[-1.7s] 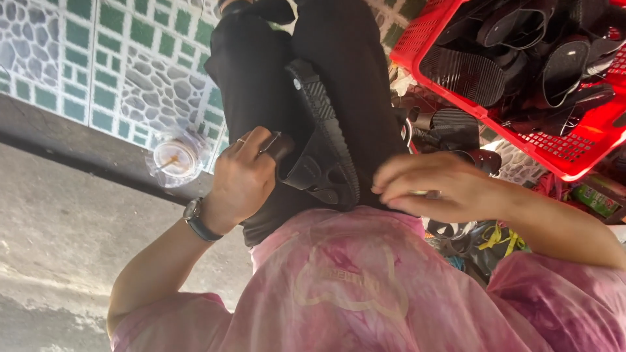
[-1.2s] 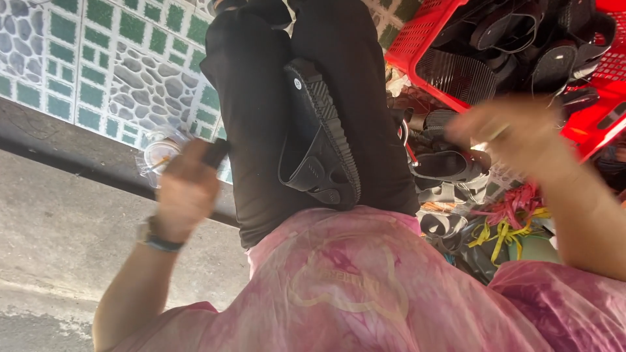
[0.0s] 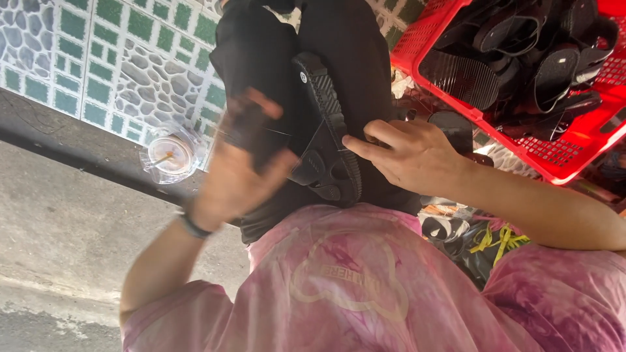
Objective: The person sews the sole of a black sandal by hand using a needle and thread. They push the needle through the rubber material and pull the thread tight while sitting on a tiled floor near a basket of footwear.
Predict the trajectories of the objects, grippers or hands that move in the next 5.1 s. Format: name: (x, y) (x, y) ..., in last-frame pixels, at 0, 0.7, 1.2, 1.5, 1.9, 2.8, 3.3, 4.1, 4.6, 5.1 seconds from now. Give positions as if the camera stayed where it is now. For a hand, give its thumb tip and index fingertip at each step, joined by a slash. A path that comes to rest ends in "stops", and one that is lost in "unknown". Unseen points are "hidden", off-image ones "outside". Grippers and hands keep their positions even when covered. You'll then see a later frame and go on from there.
sewing needle awl: (345, 150) hidden hidden hidden (359, 174) (362, 152) (346, 145) (349, 143) (351, 142) (423, 107)
thin dark thread: (279, 132) hidden hidden hidden (301, 133) (283, 130) (274, 128) hidden hidden hidden
left hand: (285, 145)/(266, 104) (290, 164)/(294, 156) (311, 151)/(314, 149) (299, 148)/(306, 156) (279, 130)/(277, 146) (271, 153)/(268, 167) (230, 102)/(222, 102) (347, 152)/(329, 127) (291, 162)/(306, 149) (308, 144)/(315, 134)
right hand: (371, 148)/(344, 140) (363, 145)/(336, 133) (367, 148)/(346, 142) (437, 134)/(396, 117) (362, 186)/(362, 187) (364, 134)/(344, 118) (365, 146)/(335, 132) (368, 141)/(347, 136) (357, 148)/(354, 138) (385, 145)/(352, 132)

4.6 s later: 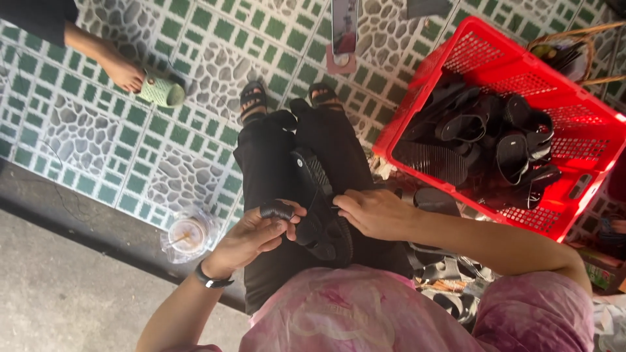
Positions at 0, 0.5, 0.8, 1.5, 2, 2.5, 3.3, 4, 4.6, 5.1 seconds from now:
black rubber sandal: (319, 210) (320, 208) (318, 206) (317, 202) (310, 202) (309, 206) (315, 215) (303, 212) (308, 207) (312, 214)
sewing needle awl: (335, 207) (388, 179) (420, 161) (498, 118) (343, 220) (329, 207) hidden hidden (329, 221) (385, 176)
left hand: (287, 222)/(299, 212) (303, 211)/(308, 203) (285, 205)/(296, 204) (206, 194)/(198, 202) (280, 211)/(267, 226) (228, 159)/(235, 163) (282, 228)/(280, 226) (283, 209)/(287, 187) (273, 189)/(266, 176) (240, 171)/(236, 169)
right hand: (341, 212)/(337, 204) (362, 208)/(335, 199) (376, 234)/(343, 228) (476, 131)/(478, 128) (345, 192)/(324, 192) (338, 206)/(315, 190) (332, 213)/(333, 211) (369, 209)/(342, 193) (331, 236)/(347, 235) (363, 200)/(358, 199)

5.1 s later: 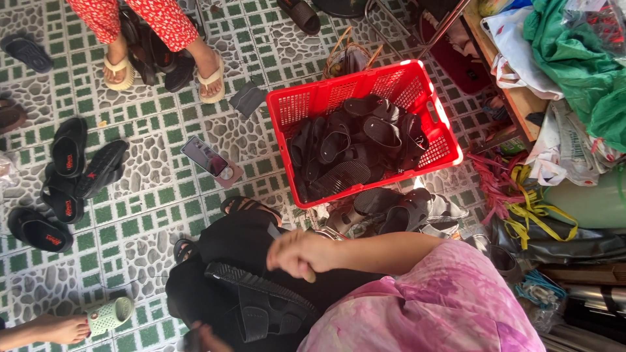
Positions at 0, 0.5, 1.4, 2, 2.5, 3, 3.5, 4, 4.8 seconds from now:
black rubber sandal: (262, 303) (262, 303) (262, 303) (256, 285) (255, 281) (267, 297) (269, 306) (257, 310) (255, 284)
sewing needle awl: (275, 233) (252, 265) (266, 270) (258, 282) hidden hidden hidden (267, 285) (265, 274)
thin dark thread: hidden hidden hidden (203, 324) (227, 303) (250, 284) (271, 266) hidden hidden
left hand: (202, 322)/(199, 323) (235, 320)/(221, 337) outside (273, 303)/(236, 292) (271, 286)/(243, 283) (237, 336)/(239, 325) (243, 325)/(241, 295) (226, 326)/(233, 307) (224, 309)/(213, 335)
right hand: (274, 262)/(272, 264) (267, 284)/(234, 254) (273, 277)/(259, 260) (267, 262)/(255, 277) (270, 281)/(265, 282) (276, 275)/(269, 276) (299, 230)/(269, 246) (280, 269)/(280, 269) (272, 269)/(255, 265)

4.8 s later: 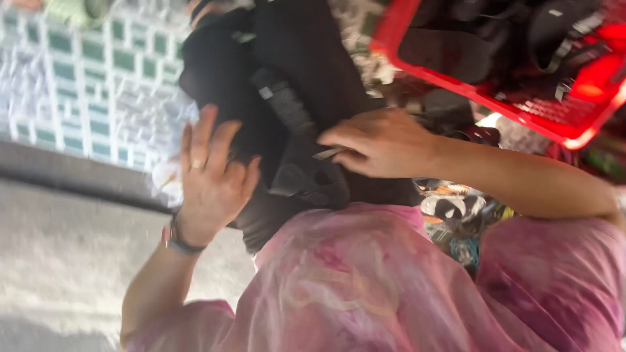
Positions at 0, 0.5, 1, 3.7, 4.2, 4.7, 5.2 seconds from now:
black rubber sandal: (301, 147) (286, 150) (293, 150) (397, 247) (315, 175) (315, 170) (314, 176)
sewing needle awl: (328, 154) (316, 163) (313, 149) hidden (373, 177) (331, 170) (333, 173)
thin dark thread: hidden (243, 145) (220, 149) hidden hidden (246, 183) hidden
left hand: (259, 161)/(233, 180) (172, 114)/(204, 119) (298, 181)/(286, 159) (355, 212)/(349, 199) (331, 205)/(299, 175) (333, 201)/(304, 178) (303, 212)/(288, 190)
right hand: (339, 152)/(324, 135) (341, 136)/(288, 137) (356, 143)/(315, 141) (492, 121)/(469, 90) (390, 179)/(372, 170) (360, 164)/(327, 162) (343, 170)/(333, 166)

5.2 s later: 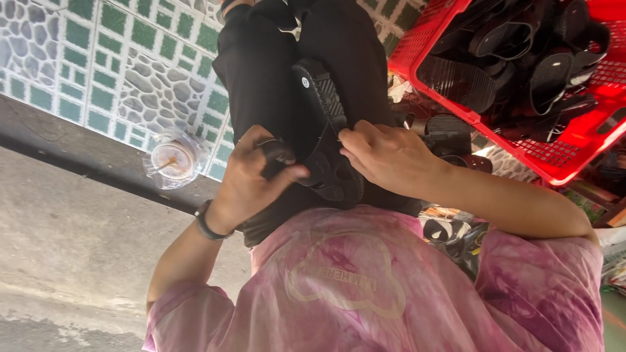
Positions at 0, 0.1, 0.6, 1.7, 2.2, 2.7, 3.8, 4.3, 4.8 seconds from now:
black rubber sandal: (327, 139) (326, 140) (328, 139) (333, 140) (318, 136) (326, 133) (327, 135) (339, 144) (381, 173)
thin dark thread: hidden hidden hidden (300, 133) (292, 130) hidden hidden hidden (279, 172)
left hand: (307, 177)/(295, 151) (292, 166)/(296, 165) (305, 146)/(313, 131) (259, 131)/(229, 111) (241, 92)/(271, 125) (340, 165)/(317, 124) (310, 147)/(311, 116) (335, 182)/(305, 106) (379, 242)/(345, 157)
right hand: (353, 144)/(345, 138) (352, 146)/(346, 139) (419, 143)/(383, 122) (416, 127)/(409, 94) (356, 123)/(315, 120) (373, 124)/(342, 126) (362, 134)/(343, 129) (386, 155)/(375, 150) (414, 167)/(413, 165)

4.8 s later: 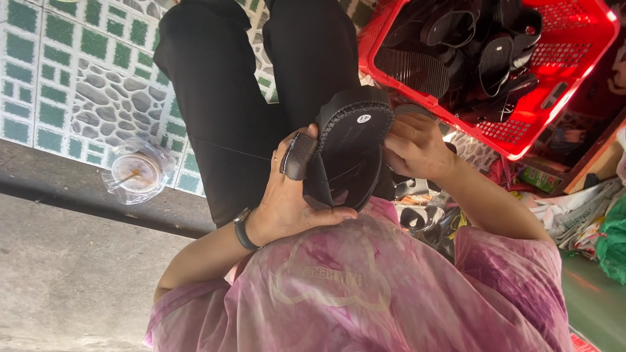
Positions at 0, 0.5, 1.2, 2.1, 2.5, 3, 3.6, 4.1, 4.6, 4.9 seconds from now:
black rubber sandal: (350, 152) (298, 120) (290, 118) (288, 111) (292, 116) (291, 106) (289, 117) (288, 113) (287, 107) (288, 105)
sewing needle awl: hidden hidden hidden hidden hidden (322, 122) outside (310, 122) (301, 104) (297, 101)
thin dark thread: (245, 154) hidden hidden hidden hidden hidden (230, 99) (232, 94) (233, 87) (199, 86)
left hand: (355, 216)/(311, 131) (271, 150)/(260, 149) (265, 128)/(268, 108) (265, 118)/(268, 110) (278, 122)/(281, 94) (240, 112)/(254, 120) (85, 81)/(93, 68) (245, 81)/(262, 104) (203, 74)/(185, 49) (289, 133)/(269, 107)
right hand: (381, 145)/(380, 141) (338, 116)/(324, 109) (324, 114)/(313, 104) (323, 116)/(298, 91) (344, 114)/(312, 99) (323, 129)/(321, 130) outside (313, 89)/(283, 83) (324, 83)/(300, 88) (333, 97)/(296, 90)

